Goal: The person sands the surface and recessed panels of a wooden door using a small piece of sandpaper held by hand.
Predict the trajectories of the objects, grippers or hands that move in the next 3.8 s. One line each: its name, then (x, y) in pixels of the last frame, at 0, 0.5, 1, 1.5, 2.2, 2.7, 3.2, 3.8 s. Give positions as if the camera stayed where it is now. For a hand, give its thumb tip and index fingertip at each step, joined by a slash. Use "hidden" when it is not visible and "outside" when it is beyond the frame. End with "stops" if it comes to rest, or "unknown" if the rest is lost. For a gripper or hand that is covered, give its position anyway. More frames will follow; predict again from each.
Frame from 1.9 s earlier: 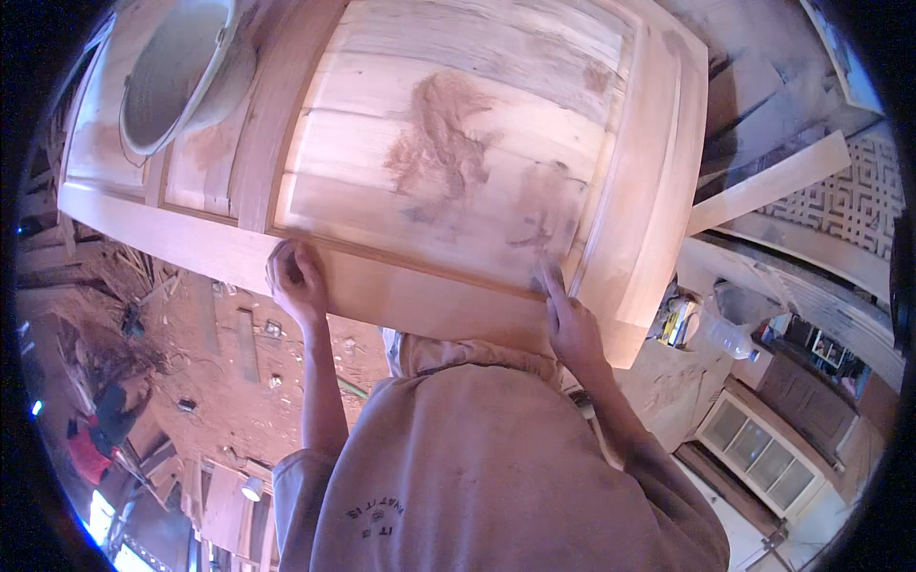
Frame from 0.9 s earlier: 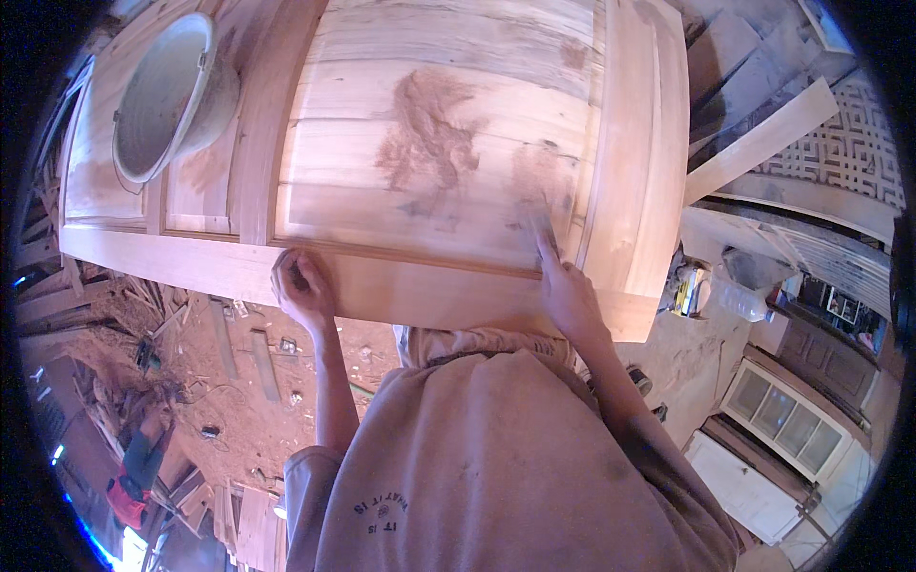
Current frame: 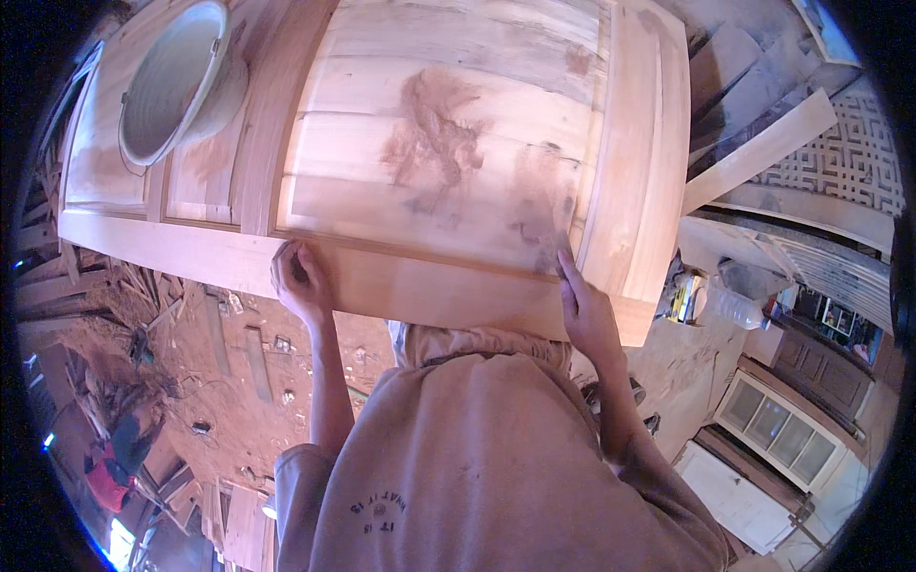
putty knife with dark handle: (565, 265) (531, 199) (538, 176) (545, 209) (553, 280) (536, 169) (539, 243) (546, 229)
right hand: (562, 284)/(561, 251) (537, 220)/(539, 189) (541, 194)/(536, 161) (554, 234)/(551, 200) (552, 307)/(552, 272) (539, 193)/(539, 166) (545, 259)/(543, 227) (550, 253)/(549, 219)

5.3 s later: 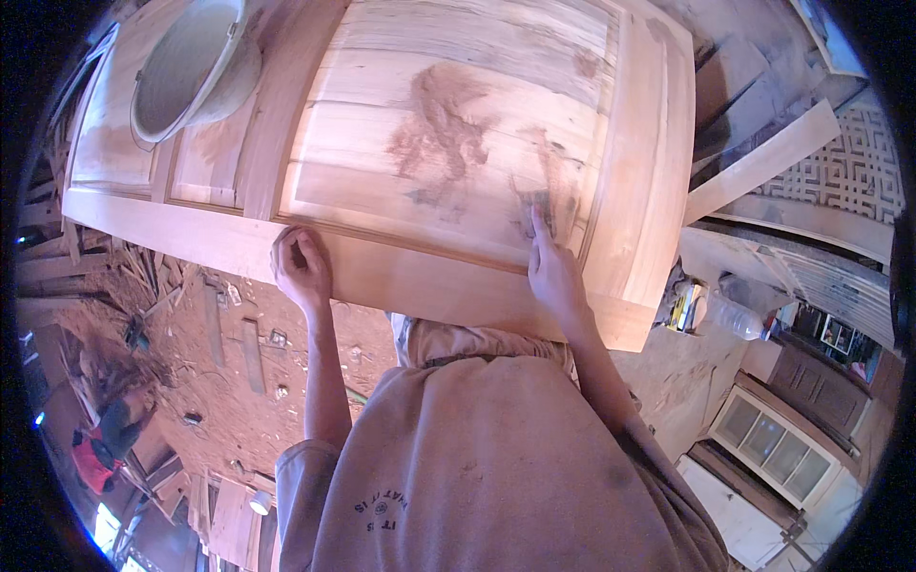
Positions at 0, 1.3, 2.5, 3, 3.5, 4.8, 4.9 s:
putty knife with dark handle: (537, 217) (537, 240) (429, 227) (451, 214) (452, 214) (462, 212) (498, 228)
small dark brown lump: (298, 255) (297, 257) (231, 201) stops
left hand: (303, 232)/(302, 230) (305, 237)/(304, 233) (256, 200)/(233, 186) stops
right hand: (536, 246)/(542, 207) (543, 266)/(542, 228) (426, 235)/(446, 206) (455, 241)/(458, 206) (465, 233)/(452, 214) (479, 237)/(460, 214) (513, 248)/(493, 223)

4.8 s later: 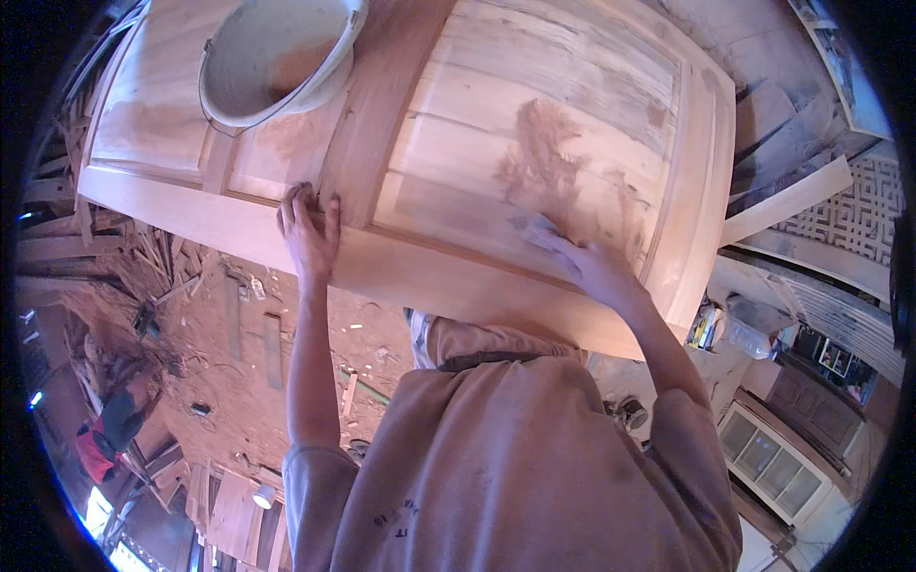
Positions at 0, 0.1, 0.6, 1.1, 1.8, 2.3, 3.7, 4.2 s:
putty knife with dark handle: (550, 239) (577, 255) (561, 248) (538, 197) (516, 186) (509, 169) (531, 226) (522, 229)
right hand: (564, 263)/(547, 240) (590, 274)/(573, 251) (565, 266)/(551, 239) (536, 214)/(518, 189) (524, 199)/(513, 169) (527, 186)/(518, 157) (525, 226)/(539, 211) (526, 243)/(536, 217)

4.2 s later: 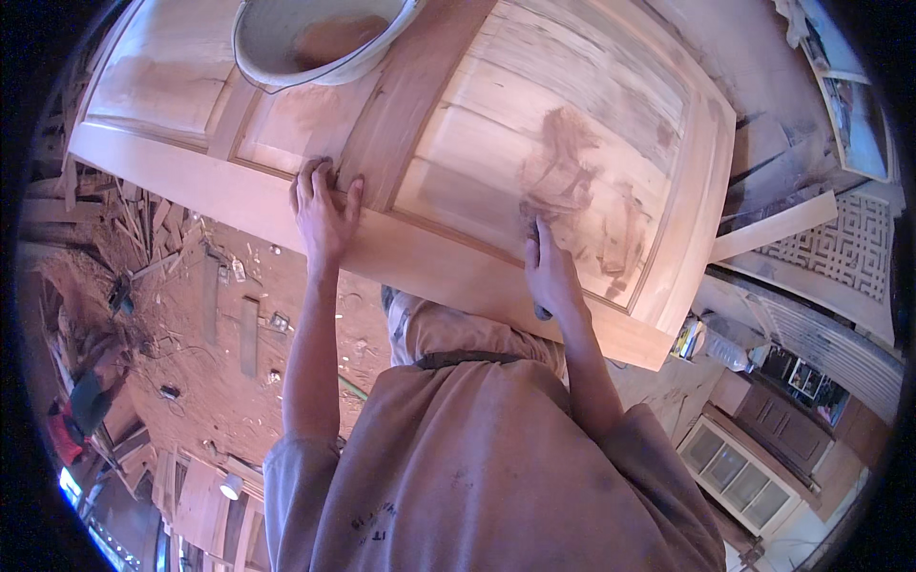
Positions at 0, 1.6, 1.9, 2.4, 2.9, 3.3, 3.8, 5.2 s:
putty knife with dark handle: (534, 229) (574, 247) (556, 234) (581, 246) (592, 241) (537, 228) (522, 224) (516, 237)
right hand: (538, 243)/(548, 219) (580, 257)/(567, 235) (567, 251)/(549, 232) (589, 256)/(574, 235) (588, 236)/(598, 221) (544, 209)/(554, 208) (526, 203)/(535, 209) (505, 242)/(531, 219)

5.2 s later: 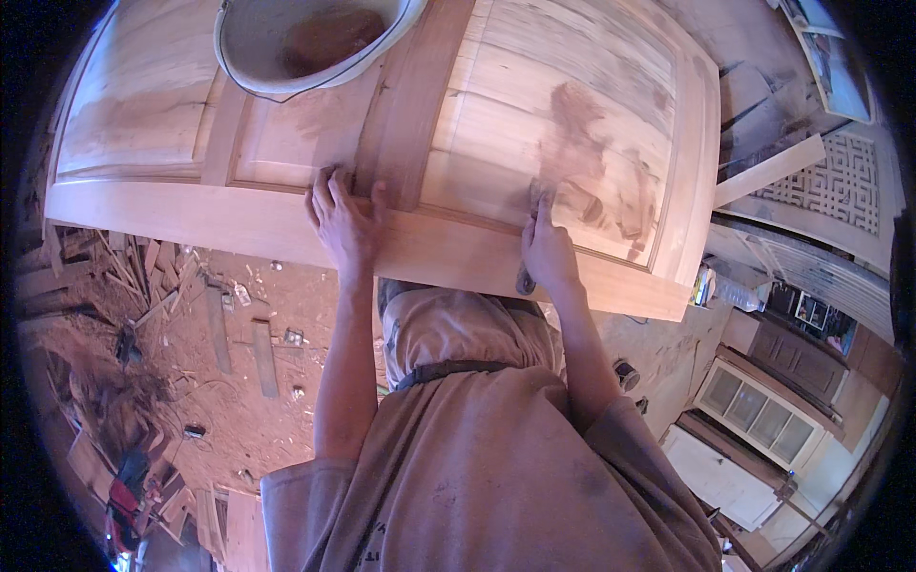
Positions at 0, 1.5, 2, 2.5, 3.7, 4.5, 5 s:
putty knife with dark handle: (538, 214) (556, 193) (498, 209) (585, 195) (571, 186) (553, 183) (558, 182)
left hand: (379, 183)/(340, 170) (365, 186)/(333, 171) stops
right hand: (529, 221)/(549, 195) (569, 206)/(554, 177) (509, 228)/(518, 195) (590, 212)/(585, 183) (584, 211)/(570, 179) (579, 200)/(556, 179) (575, 202)/(555, 181)

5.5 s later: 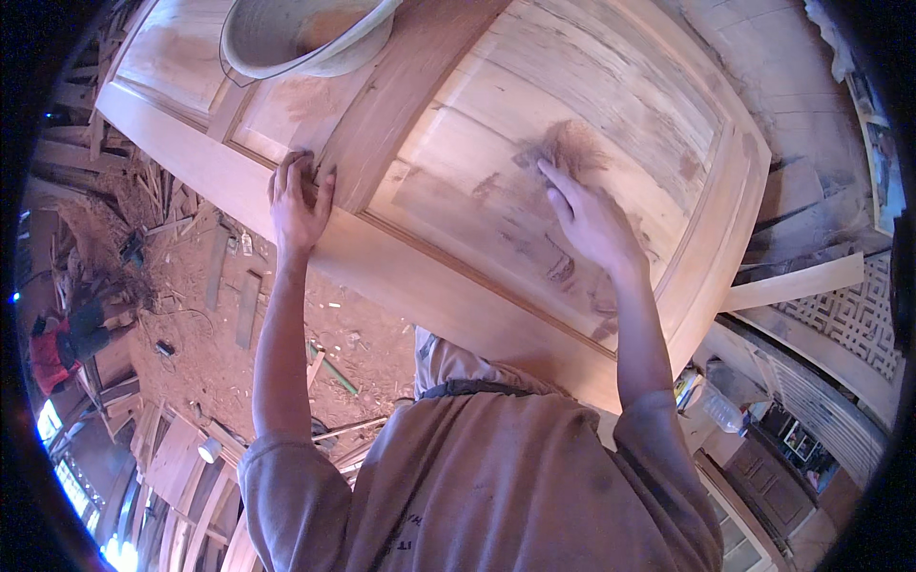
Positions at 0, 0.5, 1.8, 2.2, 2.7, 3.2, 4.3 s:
putty knife with dark handle: (550, 174) (530, 248) (563, 215) (596, 154) (565, 205) (556, 159) (583, 225)
right hand: (557, 198)/(549, 170) (544, 282)/(529, 248) (556, 250)/(563, 216) (596, 164)/(589, 144) (564, 227)/(565, 202) (561, 175)/(555, 150) (591, 244)/(579, 212)

